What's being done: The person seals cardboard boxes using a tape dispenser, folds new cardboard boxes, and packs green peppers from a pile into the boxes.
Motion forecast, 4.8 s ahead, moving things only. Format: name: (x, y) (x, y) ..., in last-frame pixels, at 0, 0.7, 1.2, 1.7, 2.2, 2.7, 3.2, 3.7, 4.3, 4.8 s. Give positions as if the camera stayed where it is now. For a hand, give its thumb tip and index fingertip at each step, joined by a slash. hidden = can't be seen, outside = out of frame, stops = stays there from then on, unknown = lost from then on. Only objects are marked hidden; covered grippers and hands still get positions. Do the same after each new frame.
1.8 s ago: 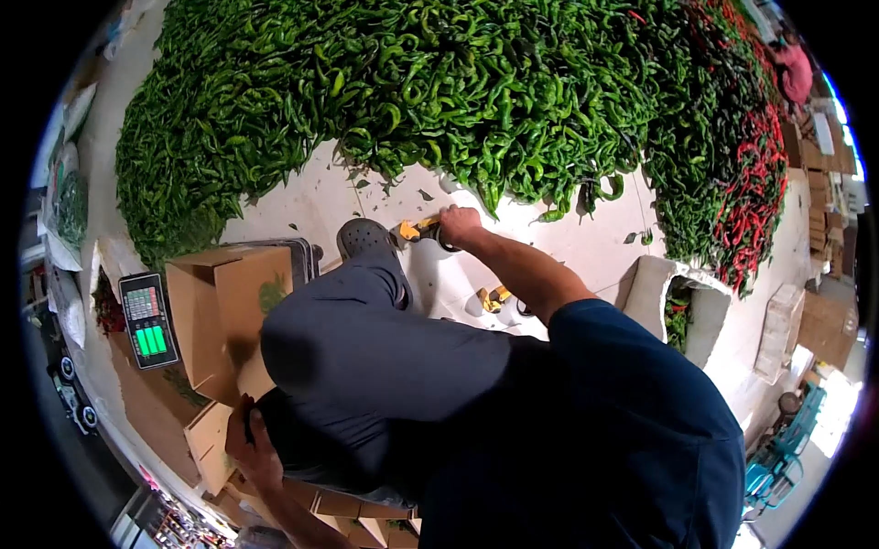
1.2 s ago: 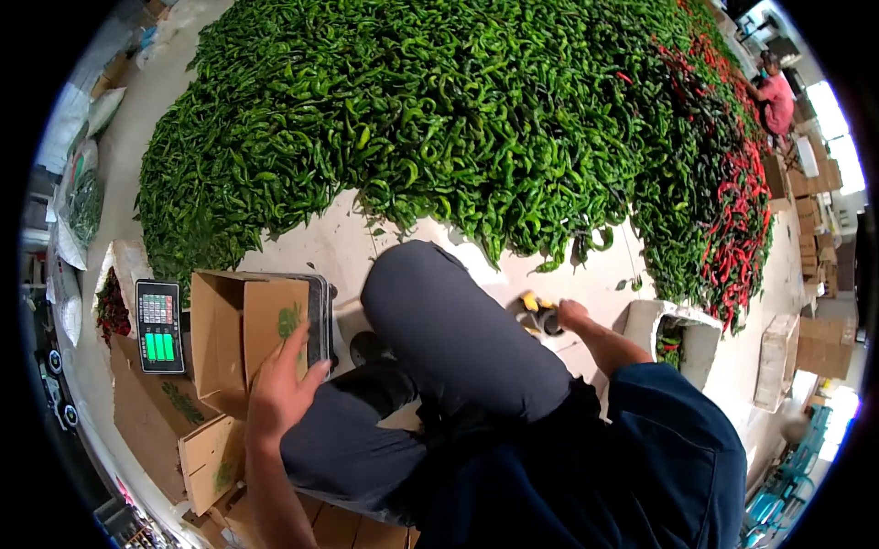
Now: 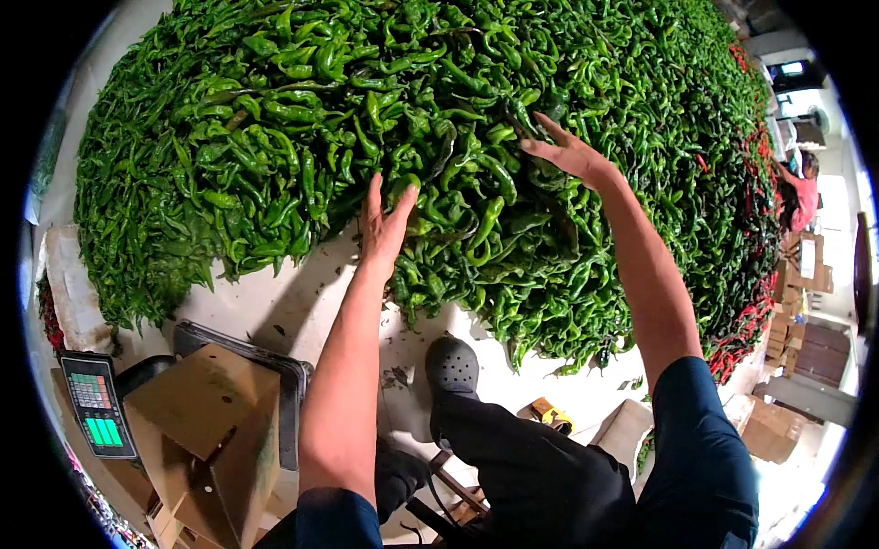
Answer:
bunch of green and dark peppers: (456, 176) (446, 187) (425, 223) hidden (206, 517) (209, 495) hidden hidden hidden hidden
left hand: (414, 192)/(376, 175) (473, 230)/(416, 178) (470, 283)/(387, 187) unknown
right hand: (522, 147)/(541, 115) (476, 228)/(464, 148) (465, 269)/(439, 155) unknown

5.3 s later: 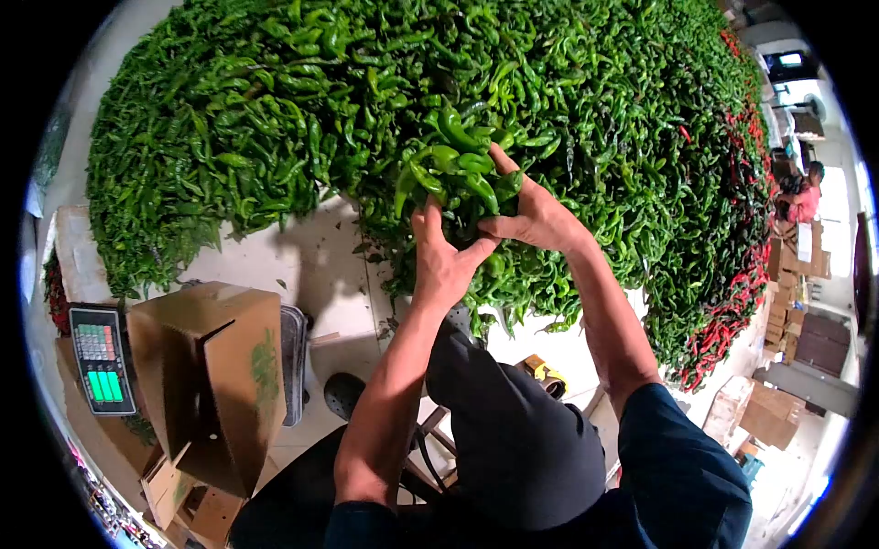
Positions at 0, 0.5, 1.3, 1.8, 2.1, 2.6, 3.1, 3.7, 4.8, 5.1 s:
bunch of green peppers: (450, 174) (81, 367) (157, 458) (189, 444) (188, 455) hidden hidden hidden hidden hidden
slender light green pepper: hidden hidden hidden (205, 444) (154, 470) (169, 346) hidden hidden hidden hidden
left hand: (493, 239)/(437, 191) (220, 427)/(116, 385) (205, 473)/(158, 445) (226, 470)/(225, 455) (180, 483)/(180, 467) (231, 471)/(164, 398) (368, 392)/(372, 356) (463, 307)/(433, 247) (487, 286)/(460, 250) (488, 283)/(466, 254)
right hand: (485, 226)/(490, 146) (196, 461)/(57, 217) (183, 452)/(123, 428) (208, 406)/(190, 406) (149, 397)/(136, 394) (184, 377)/(178, 349) (691, 421)/(701, 411) (511, 255)/(557, 237) (493, 278)/(511, 258) (494, 268)/(511, 253)

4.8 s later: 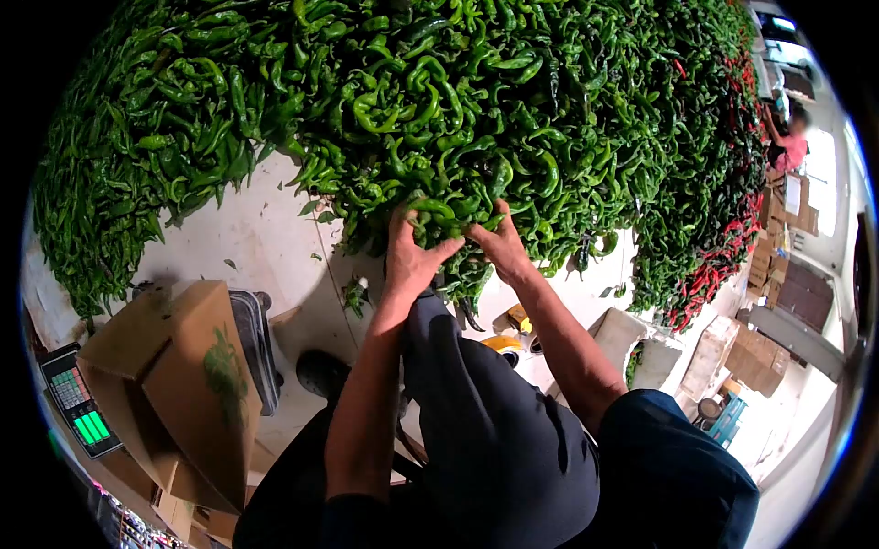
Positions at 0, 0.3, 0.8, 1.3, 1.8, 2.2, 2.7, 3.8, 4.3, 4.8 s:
bunch of green peppers: (446, 215) (453, 212) (469, 219) (229, 175) (108, 399) (177, 390) (177, 390) (177, 390) (177, 390) hidden
small green pepper: hidden hidden hidden hidden hidden outside outside (281, 331) (373, 210) hidden
left hand: (460, 241)/(423, 199) (461, 235)/(432, 202) (470, 273)/(452, 233) unknown
right hand: (466, 229)/(487, 202) (467, 217)/(487, 195) (488, 249)/(507, 213) outside (142, 512)/(110, 471) (133, 494)/(117, 451) (97, 475)/(99, 447) (303, 343)/(298, 337) (372, 230)/(388, 221) (413, 197)/(438, 157)

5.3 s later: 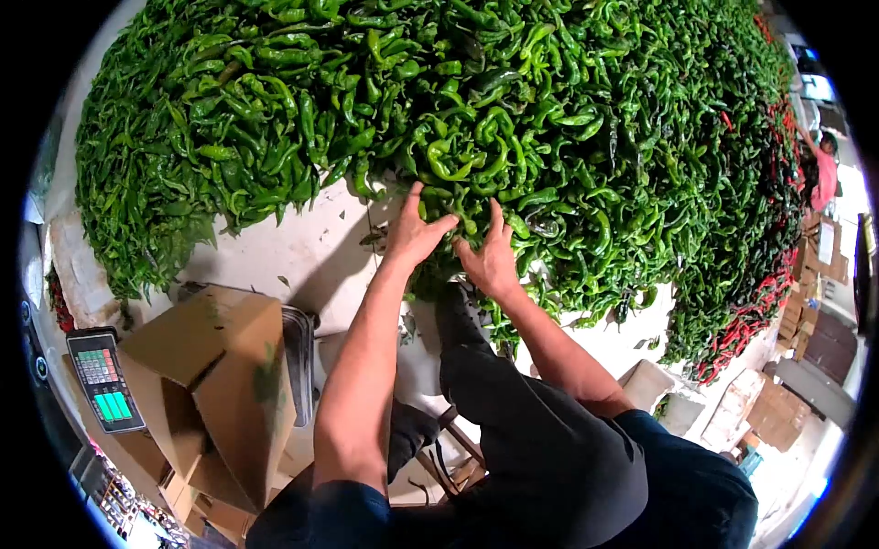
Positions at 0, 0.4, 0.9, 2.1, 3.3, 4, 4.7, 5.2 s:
bunch of green peppers: (460, 220) (480, 219) (502, 250) (192, 412) stops
dark green pepper with stem: hidden hidden hidden hidden (166, 451) (189, 367) outside outside
small handful of green peppers: hidden hidden hidden hidden hidden (468, 230) (405, 294) (168, 533)
left hand: (456, 218)/(416, 185) (487, 238)/(460, 201) (526, 293)/(500, 247) (156, 507)/(144, 487) (173, 463)/(165, 448) (181, 367)/(173, 361) outside/(156, 541) unknown
right hand: (459, 242)/(503, 199) (471, 248)/(496, 210) (503, 295)/(523, 228) (158, 360)/(139, 325) (425, 280)/(417, 254) (463, 246)/(464, 230) (410, 299)/(410, 287) (159, 522)/(148, 527)

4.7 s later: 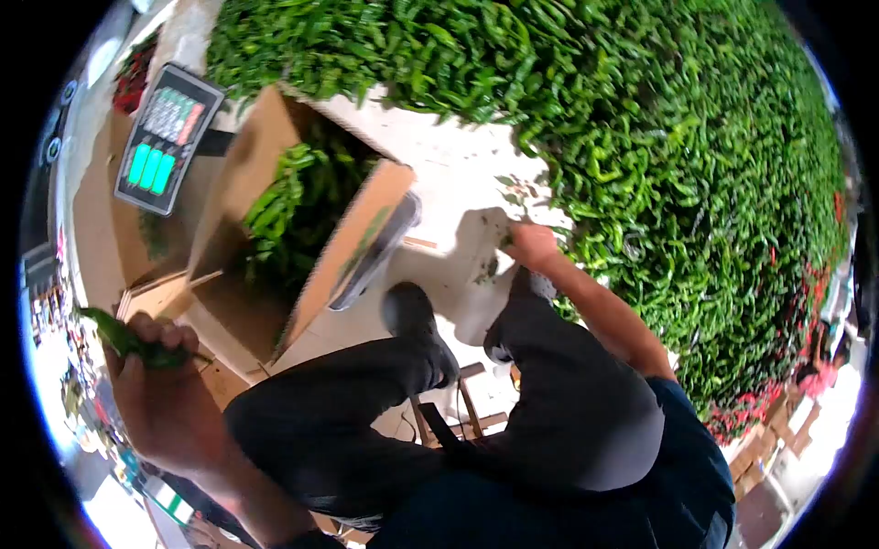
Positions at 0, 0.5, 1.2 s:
dark green pepper with stem: (137, 343) (113, 415) (116, 417)
small handful of green peppers: (510, 240) (190, 289) hidden
left hand: (129, 366)/(123, 309) (86, 409)/(89, 389) (92, 405)/(87, 380)
right hand: (513, 246)/(516, 237) (199, 257)/(163, 257) (559, 241)/(559, 185)

